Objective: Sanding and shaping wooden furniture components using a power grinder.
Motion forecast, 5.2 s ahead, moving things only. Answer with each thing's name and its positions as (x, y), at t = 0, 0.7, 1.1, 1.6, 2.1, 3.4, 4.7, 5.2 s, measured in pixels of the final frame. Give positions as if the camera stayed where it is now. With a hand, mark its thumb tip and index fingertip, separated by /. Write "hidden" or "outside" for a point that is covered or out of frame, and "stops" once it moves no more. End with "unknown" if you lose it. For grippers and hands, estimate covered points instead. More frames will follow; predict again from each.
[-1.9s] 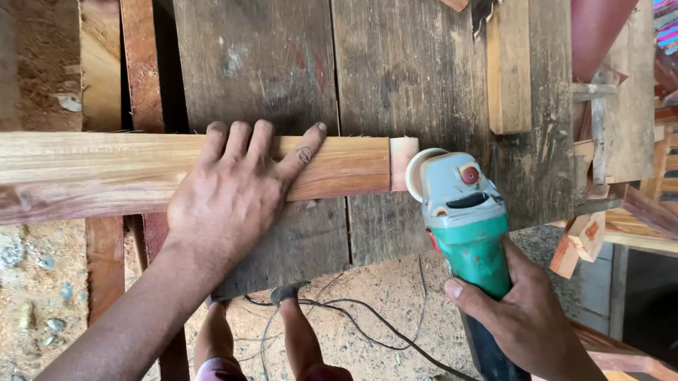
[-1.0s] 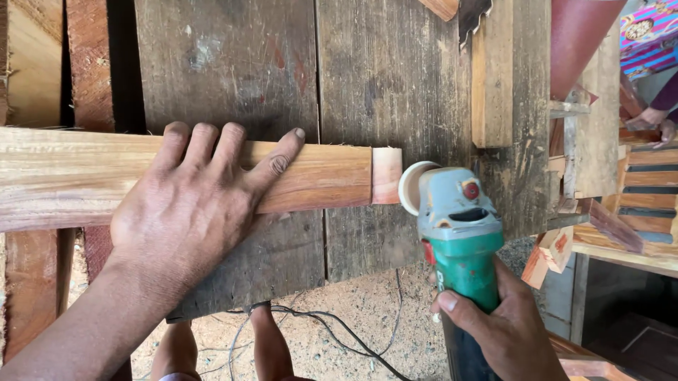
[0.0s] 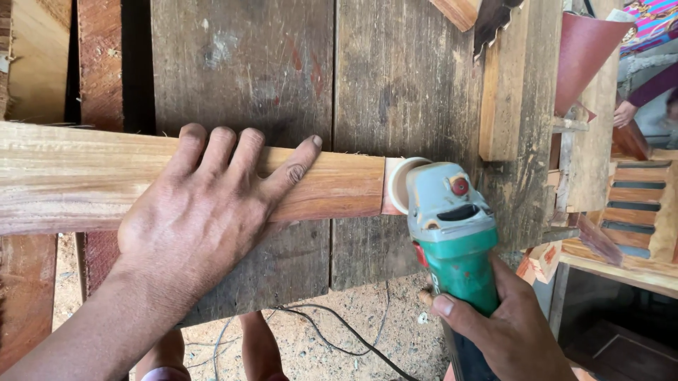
green and grey angle grinder: (461, 262) (469, 268) (462, 268) (458, 295) (462, 294) (463, 294) (455, 319) (459, 320)
wooden furniture leg with rounded foot: (176, 181) (187, 183) (193, 185) (198, 181) (200, 179) (218, 193) (198, 183) (200, 181)
left hand: (257, 197)/(309, 133) (261, 202)/(311, 136) (254, 199)/(311, 134) (260, 193)/(314, 130) (251, 195)/(308, 134) (257, 219)/(301, 152) (248, 198)/(316, 141) (249, 194)/(315, 138)
right hand: (443, 302)/(442, 250) (453, 299)/(449, 262) (447, 304)/(446, 263) (438, 330)/(449, 269) (440, 334)/(451, 275) (453, 332)/(446, 282) (428, 348)/(455, 299) (431, 345)/(459, 297)

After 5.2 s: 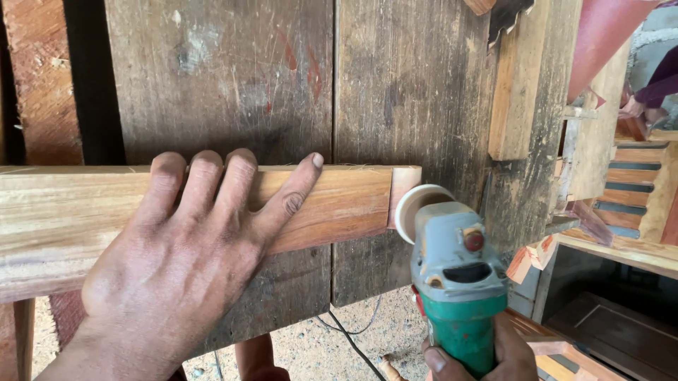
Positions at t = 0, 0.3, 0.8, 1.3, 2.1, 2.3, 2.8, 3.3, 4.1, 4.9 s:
green and grey angle grinder: (464, 321) (477, 320) (450, 324) (469, 317) (479, 307) (473, 307) (482, 302) (476, 293) (465, 289) (475, 280)
wooden furniture leg with rounded foot: (175, 220) (172, 223) (181, 225) (170, 235) (167, 233) (169, 235) (164, 235) (165, 238) (171, 241) (214, 243)
left hand: (233, 225)/(302, 156) (229, 229)/(300, 160) (227, 234)/(291, 164) (224, 232)/(292, 168) (230, 237)/(290, 165) (233, 236)/(291, 168) (240, 235)/(295, 159) (241, 239)/(296, 166) (238, 238)/(297, 162) (255, 242)/(311, 176)
right hand: (438, 350)/(461, 295) (456, 341)/(479, 288) (446, 348)/(471, 297) (444, 342)/(465, 292) (453, 332)/(468, 282) (446, 334)/(466, 279) (453, 332)/(479, 269) (454, 327)/(469, 274) (442, 331)/(459, 270) (462, 323)/(461, 277)

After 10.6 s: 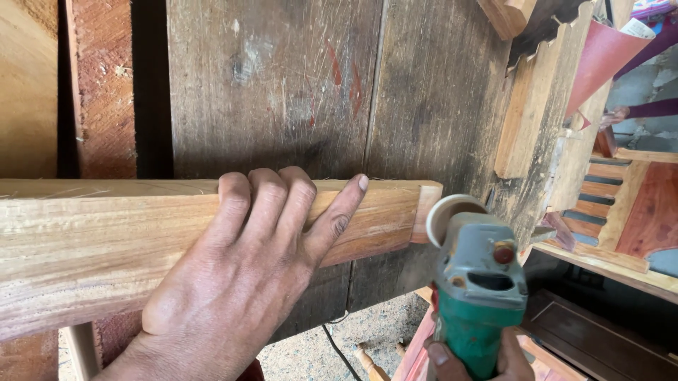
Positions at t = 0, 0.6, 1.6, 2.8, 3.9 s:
green and grey angle grinder: hidden (467, 314) (467, 307) (494, 281) (488, 284)
wooden furniture leg with rounded foot: (201, 242) (205, 240) (205, 245) (296, 257) (309, 259)
left hand: (296, 246)/(350, 169) (298, 243)/(349, 165) (299, 243)/(351, 168) (321, 264)/(368, 193) (329, 260)/(388, 182)

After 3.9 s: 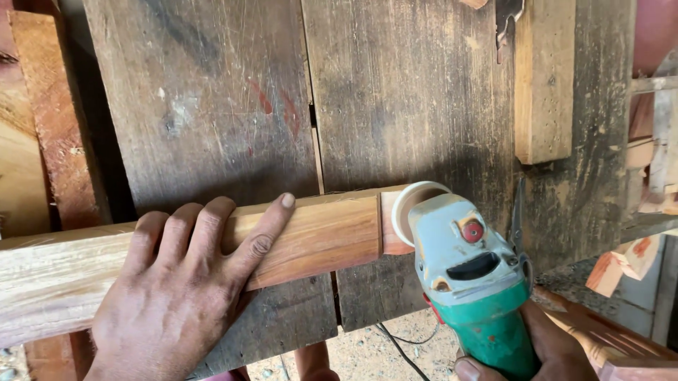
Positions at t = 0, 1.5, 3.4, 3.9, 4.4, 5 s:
green and grey angle grinder: (484, 316) (478, 339) hidden hidden (473, 358) (468, 368)
wooden furniture leg with rounded foot: (178, 262) (152, 245) (181, 253) (140, 329) (87, 380) (99, 345)
left hand: (231, 265)/(277, 197) (242, 251)/(268, 181) (247, 272)/(268, 194) (220, 345)/(179, 275) (190, 343)/(193, 314) (244, 316)/(180, 277)
right hand: (579, 342)/(576, 267) (454, 374)/(477, 305) unknown

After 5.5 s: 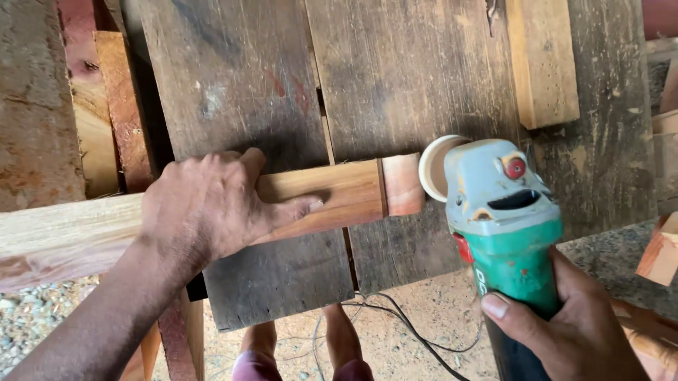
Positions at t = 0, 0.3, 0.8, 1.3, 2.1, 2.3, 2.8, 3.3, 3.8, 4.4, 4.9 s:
green and grey angle grinder: (513, 259) (491, 240) (483, 236) (504, 229) (495, 225) (503, 231) (479, 243) (506, 238) (479, 275) (484, 299) (505, 308)
wooden furniture leg with rounded foot: (185, 218) (191, 214) (225, 207) (218, 210) (212, 214) (210, 218) (203, 212) (210, 205) (207, 201) (206, 200) (213, 199)
left hand: (310, 208)/(242, 182) (311, 206)/(242, 184) (308, 208)/(247, 184) (307, 208)/(246, 189) (309, 207)/(251, 185) (312, 207)/(249, 187) (324, 203)/(260, 179) (313, 203)/(252, 181) (314, 203)/(254, 174) (308, 201)/(251, 170) (307, 205)/(249, 179)
right hand: (491, 303)/(494, 252) (469, 288)/(477, 233) (460, 284)/(456, 234) (491, 267)/(485, 235) (492, 261)/(480, 237) (488, 269)/(477, 223) (466, 289)/(465, 239) (482, 289)/(492, 243) (464, 323)/(475, 257) (460, 341)/(485, 277) (477, 349)/(499, 299)

